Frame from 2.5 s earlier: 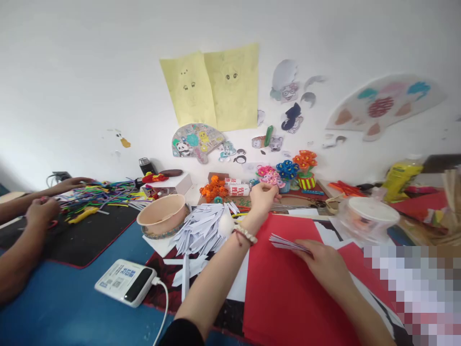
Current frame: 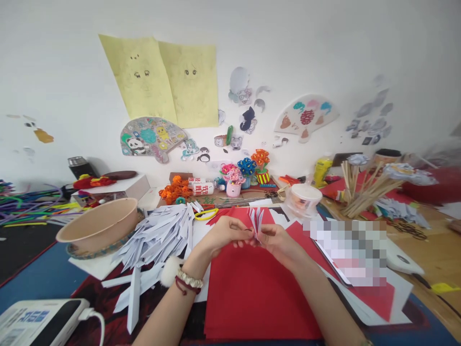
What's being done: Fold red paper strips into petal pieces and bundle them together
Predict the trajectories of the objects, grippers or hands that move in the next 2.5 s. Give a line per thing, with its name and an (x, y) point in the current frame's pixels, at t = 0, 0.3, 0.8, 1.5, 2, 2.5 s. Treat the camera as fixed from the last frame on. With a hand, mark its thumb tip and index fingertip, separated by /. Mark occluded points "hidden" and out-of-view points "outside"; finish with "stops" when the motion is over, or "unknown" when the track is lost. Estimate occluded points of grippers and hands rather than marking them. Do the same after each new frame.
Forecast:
bundle of folded red and white paper petals: (256, 224) (261, 224) (267, 222) (264, 217) (252, 225) (254, 226)
thin dark rubber band: hidden (253, 238) (258, 242) (252, 226) (239, 220) (244, 224)
left hand: (257, 237)/(250, 240) (258, 230)/(253, 239) (255, 249)/(245, 262) (258, 221)/(256, 238) (239, 223)/(234, 219) (243, 228)/(236, 222)
right hand: (256, 233)/(250, 237) (262, 236)/(257, 239) (269, 239)/(265, 240) (260, 226)/(257, 233) (259, 229)/(256, 232) (262, 231)/(257, 233)

